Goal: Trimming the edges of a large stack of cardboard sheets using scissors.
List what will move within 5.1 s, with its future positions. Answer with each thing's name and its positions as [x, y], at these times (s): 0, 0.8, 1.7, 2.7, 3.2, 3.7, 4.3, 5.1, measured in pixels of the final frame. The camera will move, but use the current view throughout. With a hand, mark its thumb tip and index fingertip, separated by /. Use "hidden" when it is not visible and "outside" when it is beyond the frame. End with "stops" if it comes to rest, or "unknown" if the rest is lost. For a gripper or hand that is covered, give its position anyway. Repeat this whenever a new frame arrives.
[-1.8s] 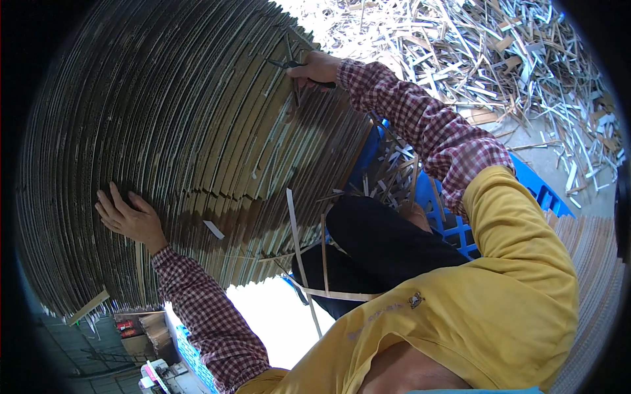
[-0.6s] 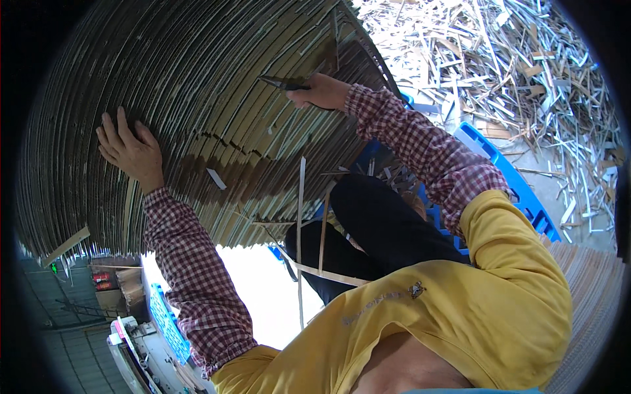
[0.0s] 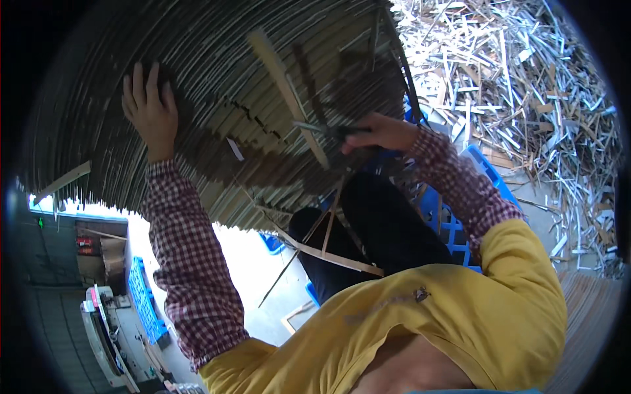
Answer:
black-handled scissors: [333, 131] [340, 41] [368, 17] [367, 9] [413, 103] [370, 7] [362, 1] [406, 90]
long tan cardboard strip: hidden hidden hidden hidden [290, 81] [313, 89] stops
left hand: [170, 75]/[159, 55] [160, 84]/[149, 63] [155, 87]/[145, 66] unknown
right hand: [354, 137]/[352, 140] [336, 59]/[346, 73] [361, 9]/[367, 31] [360, 7]/[366, 26] [411, 117]/[415, 126] [365, 6]/[372, 27] [347, 9]/[364, 29] [418, 95]/[416, 113]

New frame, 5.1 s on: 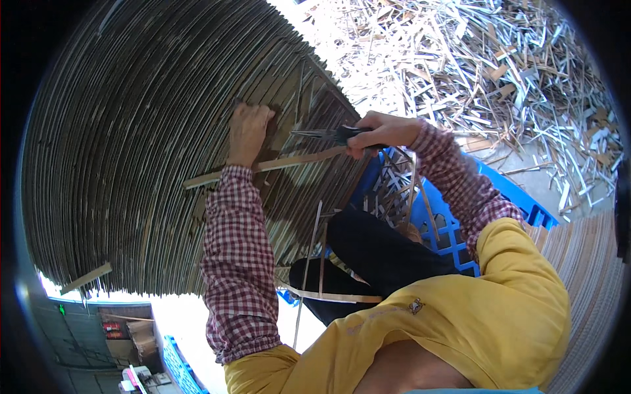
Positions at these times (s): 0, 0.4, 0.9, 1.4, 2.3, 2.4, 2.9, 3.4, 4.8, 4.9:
black-handled scissors: [340, 135] [307, 57] [304, 58] [294, 52] [280, 89] [279, 93] [323, 181] [219, 175] [322, 251] [287, 218]
long tan cardboard strip: [271, 164] [276, 164] [257, 194] [267, 186] [352, 234] stops
left hand: [273, 117]/[269, 109] [246, 162]/[240, 151] [245, 193]/[241, 179] [250, 188]/[245, 177] [310, 236]/[295, 212] [293, 214]/[273, 190] [254, 226]/[237, 212] [210, 197]/[204, 181] [312, 264]/[308, 245] [283, 252]/[273, 231]
right hand: [349, 136]/[358, 150] [301, 60]/[313, 73] [297, 56]/[314, 70] [291, 59]/[310, 71] [277, 95]/[295, 104] [274, 99]/[292, 109] [312, 183]/[319, 189] [218, 187]/[232, 189] [321, 261]/[320, 254] [291, 234]/[294, 226]

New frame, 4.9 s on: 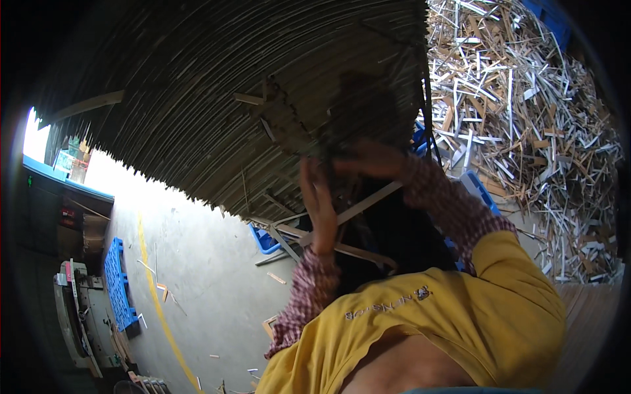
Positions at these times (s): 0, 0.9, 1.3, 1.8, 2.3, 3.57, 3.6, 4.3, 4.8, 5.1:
black-handled scissors: [337, 153] [335, 144] [447, 190] [337, 98] [289, 88] [291, 73] [287, 72] [340, 233] [296, 76] [293, 79]
left hand: [322, 182]/[315, 160] [343, 152]/[335, 133] [265, 98]/[249, 88] [339, 202]/[335, 185] [289, 94]/[288, 83] [307, 208]/[306, 200] [304, 204]/[301, 193] [286, 161]/[278, 143] [280, 85]/[276, 71] [293, 115]/[282, 100]
right hand: [338, 168]/[336, 165] [334, 153]/[329, 142] [443, 198]/[448, 204] [345, 115]/[341, 118] [289, 97]/[296, 105] [277, 73]/[291, 89] [276, 75]/[289, 91] [338, 229]/[335, 214] [287, 83]/[297, 95] [292, 111]/[298, 102]

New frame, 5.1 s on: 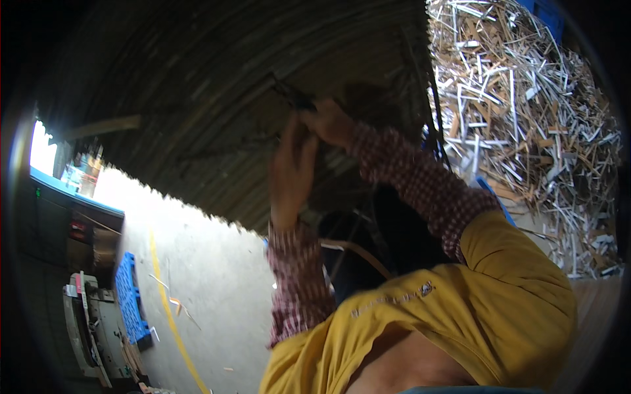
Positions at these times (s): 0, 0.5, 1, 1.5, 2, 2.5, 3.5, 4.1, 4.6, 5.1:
black-handled scissors: [299, 100] [327, 127] [368, 165] [350, 139] [286, 84] [379, 225] [437, 178] [290, 81] [361, 184] [288, 93]
thin white cardboard strip: hidden hidden hidden hidden hidden hidden hidden hidden [302, 199] [365, 150]
left hand: [302, 138]/[290, 123] [142, 114]/[124, 107] [142, 76]/[119, 70] [142, 79]/[119, 71] [142, 80]/[119, 71] [139, 83]/[115, 74] [141, 82]/[120, 73] [140, 84]/[121, 74] [136, 86]/[117, 77] [142, 84]/[123, 74]
right hand: [300, 133]/[305, 123] [330, 147]/[331, 146] [364, 173]/[366, 174] [361, 162]/[359, 160] [278, 93]/[289, 106] [384, 229]/[383, 229] [430, 192]/[429, 194] [280, 86]/[292, 100] [369, 195]/[366, 189] [287, 109]/[299, 121]

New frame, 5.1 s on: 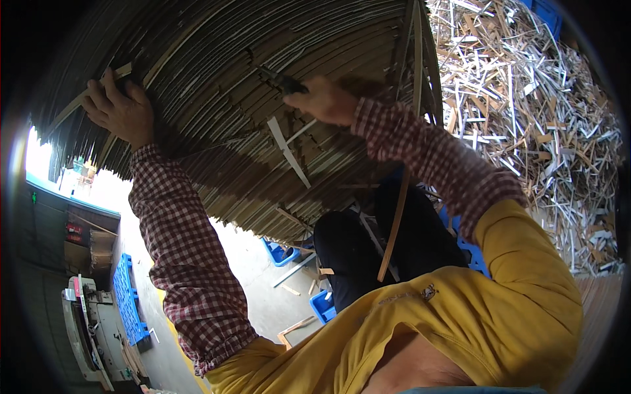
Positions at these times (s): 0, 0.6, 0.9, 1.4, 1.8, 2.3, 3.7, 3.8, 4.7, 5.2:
black-handled scissors: [287, 85] [343, 67] [344, 65] [415, 108] [386, 39] [418, 146] [436, 154] [435, 139] [425, 73] [399, 16]
left hand: [133, 78]/[114, 68] [129, 80]/[111, 71] [127, 80]/[109, 72] [124, 87]/[104, 79] [123, 90]/[104, 82] [119, 89]/[100, 80] [123, 93]/[104, 83] [121, 93]/[103, 83] [117, 94]/[98, 85] [117, 95]/[98, 86]
right hand: [285, 102]/[298, 115] [341, 81]/[351, 92] [335, 67]/[347, 87] [419, 123]/[414, 126] [380, 37]/[380, 52] [419, 154]/[423, 158] [434, 147]/[429, 131] [437, 148]/[431, 142] [431, 84]/[427, 93] [391, 13]/[395, 32]

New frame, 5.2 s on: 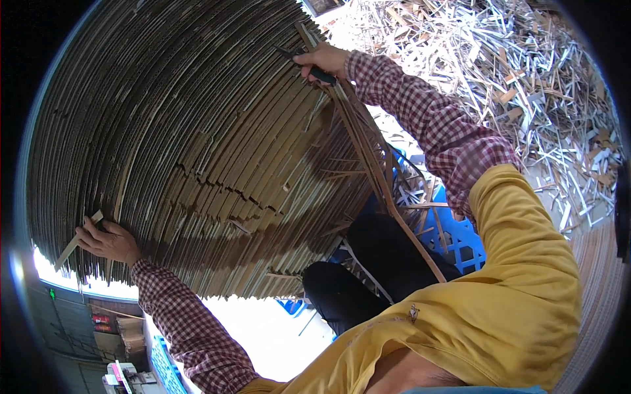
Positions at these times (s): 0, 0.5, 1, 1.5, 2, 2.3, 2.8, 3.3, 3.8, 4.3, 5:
black-handled scissors: [301, 60] [355, 175] [315, 74] [335, 103] [310, 67] [346, 205] [266, 126] [259, 134] [258, 125] [292, 192] [259, 111]
curved tan cardboard strip: hidden hidden hidden hidden hidden [258, 139] [264, 104] stops
right hand: [292, 63]/[305, 77] [358, 185]/[357, 181] [306, 79]/[320, 95] [331, 119]/[338, 129] [303, 72]/[317, 87] [340, 198]/[341, 176] [264, 142]/[281, 151] [253, 145]/[268, 149] [255, 137]/[274, 142] [299, 207]/[313, 205] [251, 114]/[272, 125]

